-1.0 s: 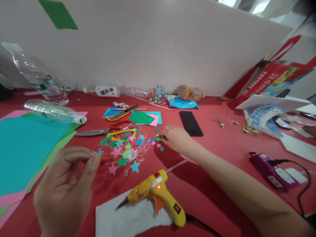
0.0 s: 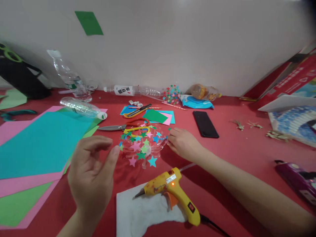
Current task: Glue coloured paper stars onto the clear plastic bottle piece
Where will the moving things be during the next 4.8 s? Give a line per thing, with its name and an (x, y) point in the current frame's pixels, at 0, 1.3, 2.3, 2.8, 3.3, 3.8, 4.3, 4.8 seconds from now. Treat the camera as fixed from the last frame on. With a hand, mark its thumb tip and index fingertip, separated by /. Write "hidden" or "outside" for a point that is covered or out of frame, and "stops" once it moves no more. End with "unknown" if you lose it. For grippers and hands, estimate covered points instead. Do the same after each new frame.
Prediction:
yellow hot glue gun: (169, 186) (169, 186) (166, 182) (177, 167) (170, 142) (179, 149) stops
dark blue paper star: hidden (172, 128) (115, 159) (106, 163) (117, 158) (131, 156) stops
left hand: (118, 147)/(115, 148) (127, 152)/(129, 153) (115, 164)/(112, 171) (106, 166)/(106, 168) (116, 163)/(115, 168) (131, 159)/(129, 166) stops
right hand: (168, 142)/(170, 144) (177, 123)/(175, 132) (168, 184)/(182, 186) (186, 177)/(188, 176) (170, 174)/(169, 163) (172, 166)/(176, 169) (173, 166)/(178, 171) (172, 166)/(179, 171)

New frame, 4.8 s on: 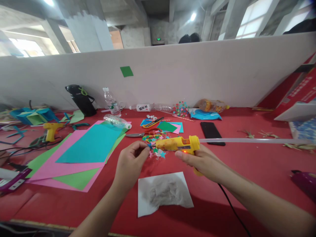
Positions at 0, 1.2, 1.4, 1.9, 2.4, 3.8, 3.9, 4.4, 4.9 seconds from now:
yellow hot glue gun: (181, 144) (172, 175) (171, 177) (175, 180) stops
dark blue paper star: (150, 147) (149, 155) (154, 161) (157, 166) (160, 153) (163, 161) (165, 159) stops
left hand: (150, 148)/(149, 153) (148, 156)/(145, 163) (154, 162)/(151, 168) (156, 164)/(151, 174) (156, 163)/(159, 158) (160, 168)/(165, 162) (162, 168)/(166, 162) (163, 165)/(168, 163) (161, 165)/(166, 160)
right hand: (174, 152)/(181, 159) (175, 182)/(187, 189) (172, 173)/(179, 176) (160, 167)/(161, 170) (161, 156)/(163, 161) (166, 158)/(167, 162) stops

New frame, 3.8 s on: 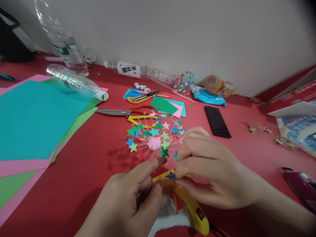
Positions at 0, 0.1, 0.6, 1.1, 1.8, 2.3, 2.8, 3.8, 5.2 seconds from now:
dark blue paper star: (171, 176) (175, 173) (174, 171) (171, 170) (169, 167) (169, 167) (167, 167) (163, 167) hidden
left hand: (162, 182)/(166, 165) (164, 183)/(167, 165) (168, 179)/(171, 168) (163, 175)/(167, 161) (161, 176)/(168, 164) (162, 176)/(167, 164) (162, 174)/(166, 164) (156, 170)/(160, 169) (155, 165)/(153, 169)
right hand: (179, 171)/(181, 180) (182, 168)/(183, 177) (181, 167)/(186, 175) (178, 169)/(181, 174) (175, 167)/(176, 170) (174, 165)/(175, 168) (174, 163)/(173, 167) (171, 164)/(169, 166) (172, 164)/(169, 166)

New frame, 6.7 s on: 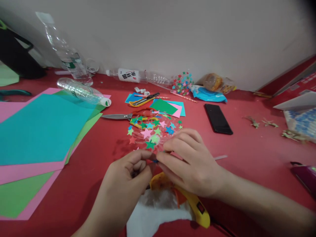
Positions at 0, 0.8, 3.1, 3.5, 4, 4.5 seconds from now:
clear plastic bottle piece with paper stars: (151, 133) (150, 133) (151, 130) (155, 120) (152, 123) (158, 125)
dark blue paper star: (155, 161) hidden (156, 148) (167, 129) (165, 127) (173, 129)
left hand: (150, 169)/(155, 158) (154, 168)/(157, 159) (140, 124)/(140, 119) (161, 138)/(150, 124) (161, 141)/(148, 128) (163, 143)/(150, 129)
right hand: (161, 159)/(159, 160) (162, 155)/(159, 158) (180, 111)/(168, 115) (192, 105)/(183, 104) (187, 133)/(184, 118) (183, 138)/(180, 128)

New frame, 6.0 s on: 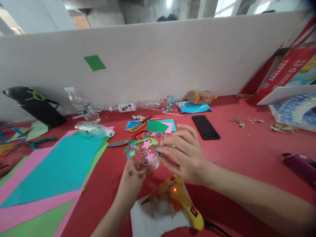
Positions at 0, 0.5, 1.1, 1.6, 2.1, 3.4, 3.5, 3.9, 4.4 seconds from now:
clear plastic bottle piece with paper stars: (146, 149) (147, 150) (148, 152) (143, 156) stops
dark blue paper star: (159, 153) (160, 162) (151, 173) (135, 175) stops
right hand: (161, 155)/(159, 153) (163, 166)/(161, 163) (162, 138)/(160, 133) (157, 149)/(157, 145) (159, 146)/(160, 141) (184, 140)/(184, 143) (185, 138)/(185, 141) (182, 143)/(183, 141) (181, 141)/(184, 143)

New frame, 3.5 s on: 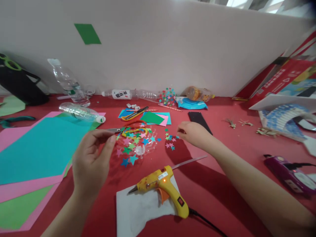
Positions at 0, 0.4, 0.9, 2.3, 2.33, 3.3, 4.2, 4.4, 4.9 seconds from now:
yellow hot glue gun: (160, 182) (160, 182) (160, 182) (165, 173) (167, 171) hidden (159, 185) (157, 185) (162, 176)
small light blue paper star: (178, 138) (176, 137) (174, 137) hidden hidden (130, 187) (91, 206) (88, 206) (93, 193)
left hand: (115, 138)/(113, 136) (143, 169)/(149, 167) unknown
right hand: (179, 133)/(178, 136) (175, 137)/(176, 135) (175, 135)/(177, 137) (172, 181)/(178, 177) (173, 180)/(178, 174) unknown

